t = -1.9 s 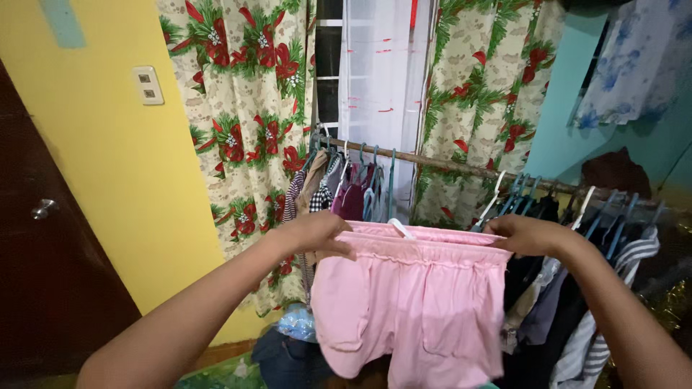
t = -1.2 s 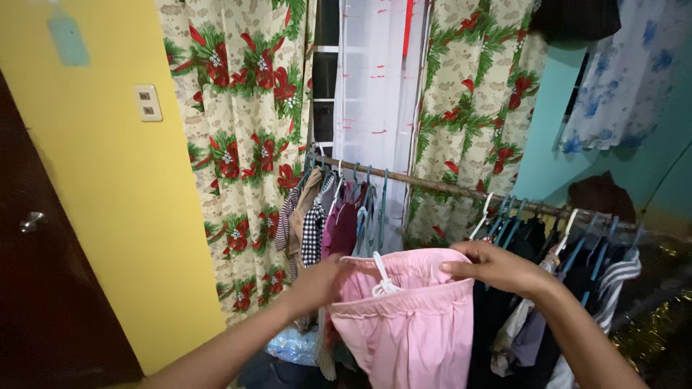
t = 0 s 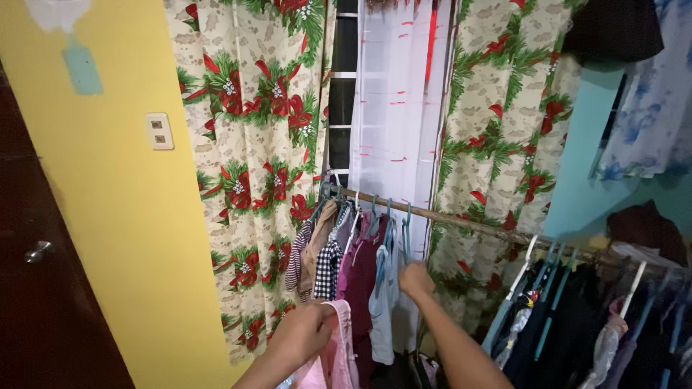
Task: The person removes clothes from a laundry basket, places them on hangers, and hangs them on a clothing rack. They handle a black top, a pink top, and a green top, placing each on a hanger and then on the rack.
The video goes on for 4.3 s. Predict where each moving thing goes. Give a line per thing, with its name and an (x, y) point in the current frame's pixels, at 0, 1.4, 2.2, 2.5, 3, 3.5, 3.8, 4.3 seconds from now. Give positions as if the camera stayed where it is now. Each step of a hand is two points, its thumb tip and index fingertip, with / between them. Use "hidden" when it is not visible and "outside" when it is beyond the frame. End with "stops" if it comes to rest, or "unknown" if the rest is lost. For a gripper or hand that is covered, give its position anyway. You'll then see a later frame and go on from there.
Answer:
pink drawstring shorts: (330, 357) outside outside (359, 375) outside outside outside outside
teal plastic hanger: (407, 243) (461, 329) (427, 331) (426, 279) (361, 286) (345, 323) (344, 343) (365, 360)
left hand: (329, 324)/(335, 315) (329, 303)/(345, 300) (383, 289)/(377, 278) (383, 270)/(361, 261) (325, 295)/(309, 283) (314, 339)/(285, 329) (319, 351)/(288, 347) (348, 357)/(326, 346)
right hand: (401, 268)/(412, 270) outside/(558, 372) (497, 347)/(496, 318) outside/(417, 366) outside/(444, 374) (468, 366)/(462, 334) (464, 380)/(466, 353) (409, 361)/(406, 340)

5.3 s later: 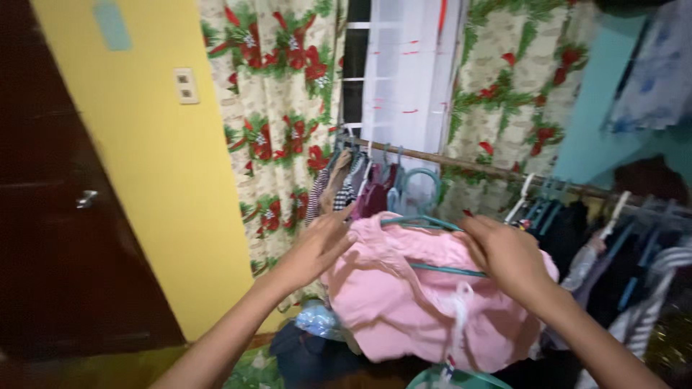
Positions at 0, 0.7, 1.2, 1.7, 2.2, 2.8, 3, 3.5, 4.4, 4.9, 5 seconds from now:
pink drawstring shorts: (427, 300) (412, 298) (401, 269) (413, 304) (422, 289) (430, 313) (430, 314) (408, 294) (399, 291) (407, 288) (400, 295)
teal plastic hanger: (422, 236) (413, 228) (408, 221) (429, 248) (440, 242) (440, 249) (440, 250) (402, 226) (396, 225) (399, 225) (401, 234)
left hand: (352, 242)/(356, 207) (362, 229)/(360, 223) (362, 225)/(360, 215) (367, 224)/(374, 222) (347, 237)/(352, 215) (334, 245)/(337, 225) (355, 250)/(355, 233) (332, 230)/(329, 225) (329, 228)/(326, 219) (327, 227)/(322, 219) (334, 234)/(326, 227)
right hand: (465, 241)/(466, 228) (504, 250)/(522, 227) (503, 245)/(508, 226) (432, 198)/(453, 205) (457, 192)/(464, 199) (464, 198)/(474, 205) (458, 199)/(468, 204) (466, 228)/(468, 221) (500, 249)/(498, 239) (516, 250)/(519, 247) (511, 251)/(506, 239)

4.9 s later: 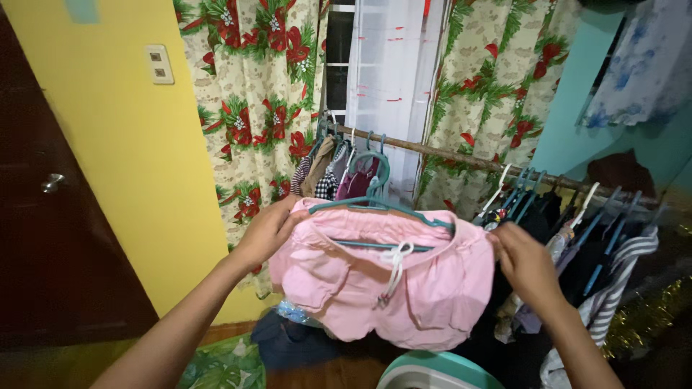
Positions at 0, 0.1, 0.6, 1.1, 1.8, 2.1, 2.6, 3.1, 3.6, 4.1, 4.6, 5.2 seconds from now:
pink drawstring shorts: (384, 276) (376, 281) (374, 310) (393, 303) (395, 305) (372, 273) (383, 274) (385, 278) (439, 267) (436, 246) (437, 255) (437, 249)
teal plastic hanger: (376, 214) (378, 222) (391, 250) (404, 247) (404, 239) (377, 211) (385, 207) (389, 214) (448, 191) (467, 173) (484, 178) (480, 182)
left hand: (305, 215)/(301, 208) (312, 222)/(304, 216) (327, 234)/(325, 232) (322, 237)/(324, 232) (337, 239)/(330, 233) (306, 221)/(298, 218) (312, 215)/(308, 209) (320, 215)/(319, 205) (348, 242)/(345, 222) (362, 261)/(360, 239) (356, 273)/(357, 253) (390, 303)/(394, 292)
right hand: (488, 237)/(491, 235) (482, 238)/(478, 226) (402, 239)/(404, 236) (412, 221)/(416, 230) (416, 218)/(425, 231) (467, 223)/(460, 214) (490, 227)/(492, 225) (456, 252)/(462, 247) (485, 236)/(507, 242) (461, 209)/(478, 203) (465, 205)/(486, 205) (443, 239)/(472, 222)

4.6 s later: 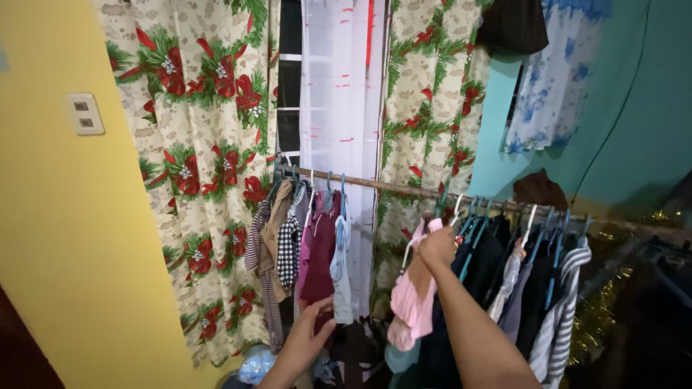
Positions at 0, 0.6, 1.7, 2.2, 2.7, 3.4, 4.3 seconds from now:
pink drawstring shorts: (414, 290) (419, 286) hidden (422, 247) stops
teal plastic hanger: (440, 207) (440, 213) hidden hidden (475, 198) stops
green camisole top: hidden hidden outside outside outside (431, 327) (386, 320)
left hand: (334, 323)/(332, 300) (372, 348)/(374, 335) outside outside (436, 348)/(437, 346) (354, 287)/(341, 293) (379, 284)/(361, 240)
right hand: (427, 235)/(445, 232) (414, 271)/(438, 250) outside outside (439, 325)/(438, 331) (477, 198)/(471, 208) (393, 209)/(384, 227)

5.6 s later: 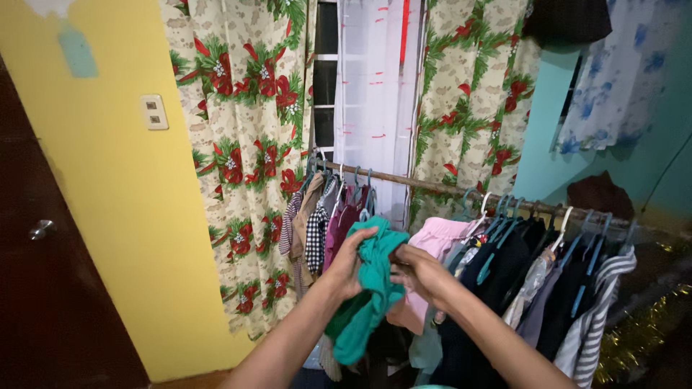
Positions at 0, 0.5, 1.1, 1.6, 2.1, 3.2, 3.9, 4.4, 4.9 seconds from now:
green camisole top: (365, 286) (372, 298) (375, 280) (409, 295) (421, 290) (355, 308) (385, 301) (381, 314) (446, 333)
left hand: (372, 230)/(395, 241) (367, 226)/(386, 238) (305, 224)/(340, 231) (346, 287)/(347, 268) (367, 222)/(382, 216) (315, 249)/(316, 241) (396, 220)/(395, 207) (420, 202)/(421, 205) (506, 231)/(508, 225)
right hand: (398, 249)/(383, 248) (370, 307)/(362, 316) (446, 242)/(425, 237) (443, 235)/(437, 226) (452, 240)/(470, 227) (454, 216)/(444, 210) (394, 201)/(386, 192) (424, 191)/(419, 184) (585, 230)/(596, 225)

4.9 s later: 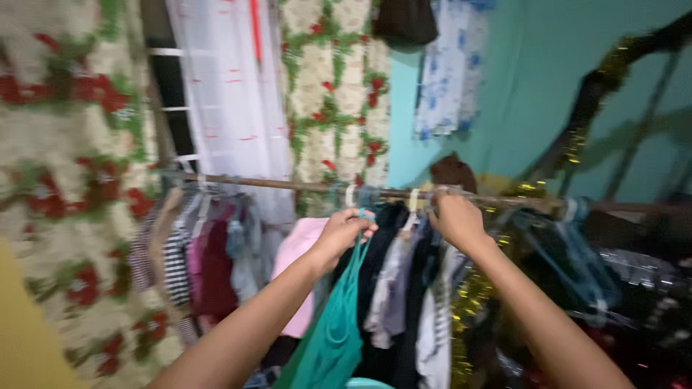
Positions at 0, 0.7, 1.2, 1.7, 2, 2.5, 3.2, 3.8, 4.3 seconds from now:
green camisole top: (330, 335) (383, 329) (379, 333) (354, 340) (327, 350) (267, 356) (237, 352) (245, 361) (261, 377)
blue plastic hanger: hidden (548, 220) (544, 214) (497, 194) (449, 197) (253, 212) (266, 223) (283, 259) (246, 269)
left hand: (371, 223)/(373, 217) (400, 237)/(400, 232) (381, 239)/(381, 236) (339, 250)/(339, 251) (291, 246)/(291, 251) (255, 246)/(259, 244) (129, 255)/(157, 249) (143, 271)/(173, 262) (192, 291)/(205, 282)
right hand: (430, 212)/(438, 206) (564, 238)/(566, 238) (542, 225)/(547, 225) (506, 214)/(508, 214) (479, 208)/(482, 197) (256, 269)/(280, 230) (318, 233)/(322, 236) (329, 243)/(344, 248) (291, 248)/(304, 246)

